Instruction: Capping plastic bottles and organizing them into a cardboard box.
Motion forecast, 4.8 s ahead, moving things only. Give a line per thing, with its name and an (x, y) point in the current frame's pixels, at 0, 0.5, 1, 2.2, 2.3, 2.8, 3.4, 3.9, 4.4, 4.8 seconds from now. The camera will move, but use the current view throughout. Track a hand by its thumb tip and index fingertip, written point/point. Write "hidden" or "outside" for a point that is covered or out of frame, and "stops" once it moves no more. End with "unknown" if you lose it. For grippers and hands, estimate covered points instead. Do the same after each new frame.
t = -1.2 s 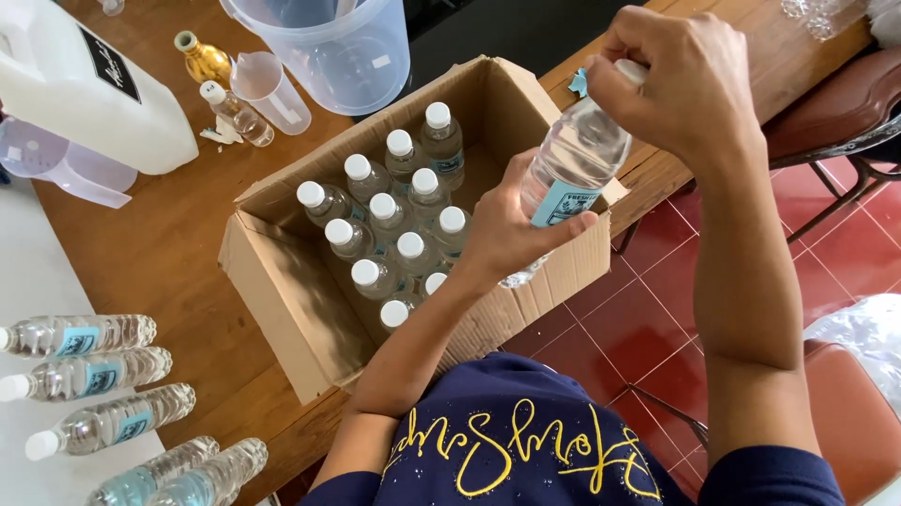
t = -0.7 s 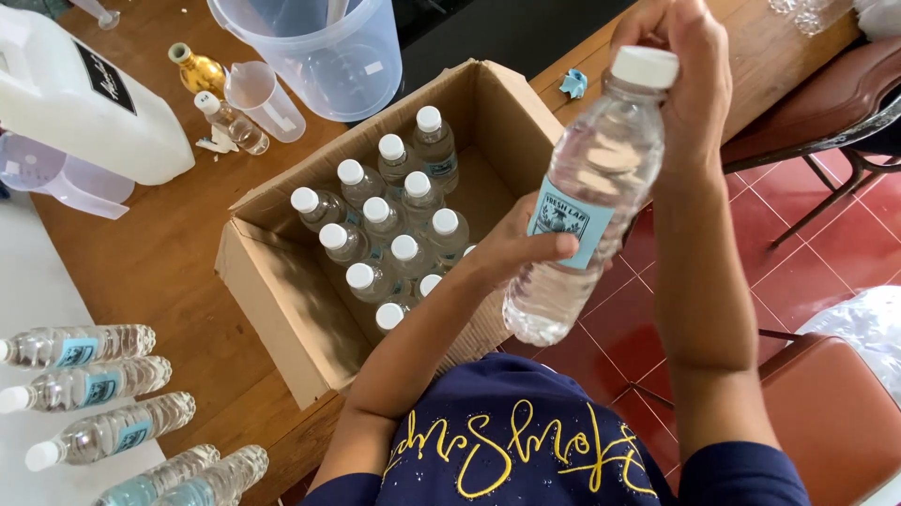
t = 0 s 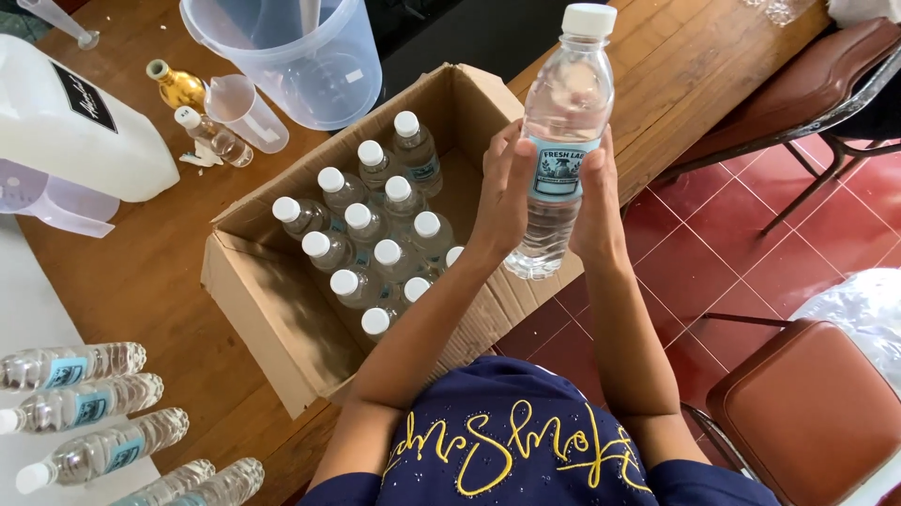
clear plastic bottle with white cap and blue label: (562, 148) (570, 154) (569, 153) (553, 158) (549, 157) (536, 152) (542, 153) (543, 158) (543, 165) (544, 171)
left hand: (528, 148)/(539, 126) (567, 159)/(557, 135) (525, 146)/(564, 150) (539, 152)/(531, 99) (539, 152)/(518, 94) (500, 149)/(502, 94) (524, 157)/(505, 95) (504, 160)/(511, 104) (536, 173)/(518, 119) (496, 177)/(527, 132)
right hand: (588, 149)/(570, 102) (572, 161)/(573, 110) (610, 146)/(569, 105) (553, 162)/(555, 124) (541, 164)/(553, 123) (566, 149)/(540, 114) (549, 160)/(560, 108) (583, 154)/(560, 105) (562, 164)/(549, 125) (589, 167)/(546, 114)

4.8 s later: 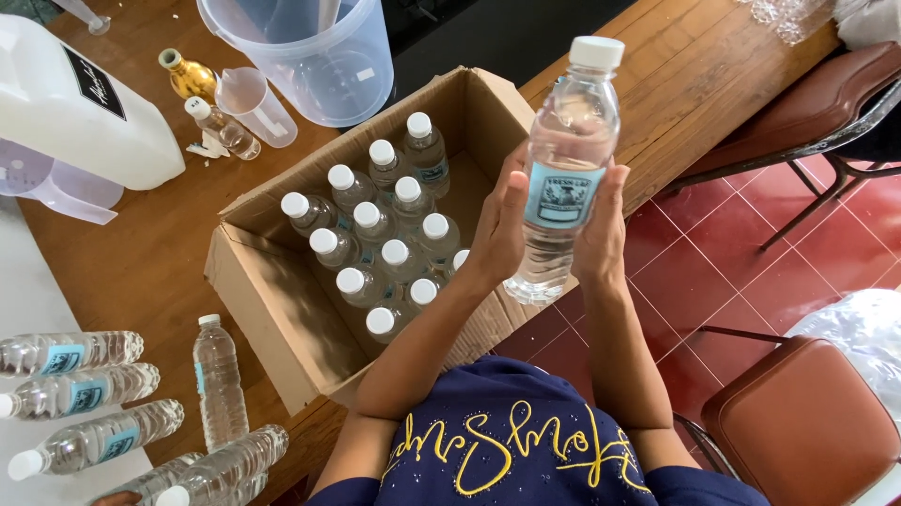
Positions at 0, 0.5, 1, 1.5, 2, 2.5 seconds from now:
left hand: (517, 180)/(548, 137) (545, 191)/(547, 146) (512, 165)/(545, 132) (538, 179)/(529, 125) (528, 177)/(534, 121) (527, 178)/(531, 120)
right hand: (611, 175)/(569, 120) (583, 189)/(554, 149) (593, 170)/(533, 133) (596, 166)/(548, 143) (585, 173)/(568, 128) (574, 182)/(559, 146)

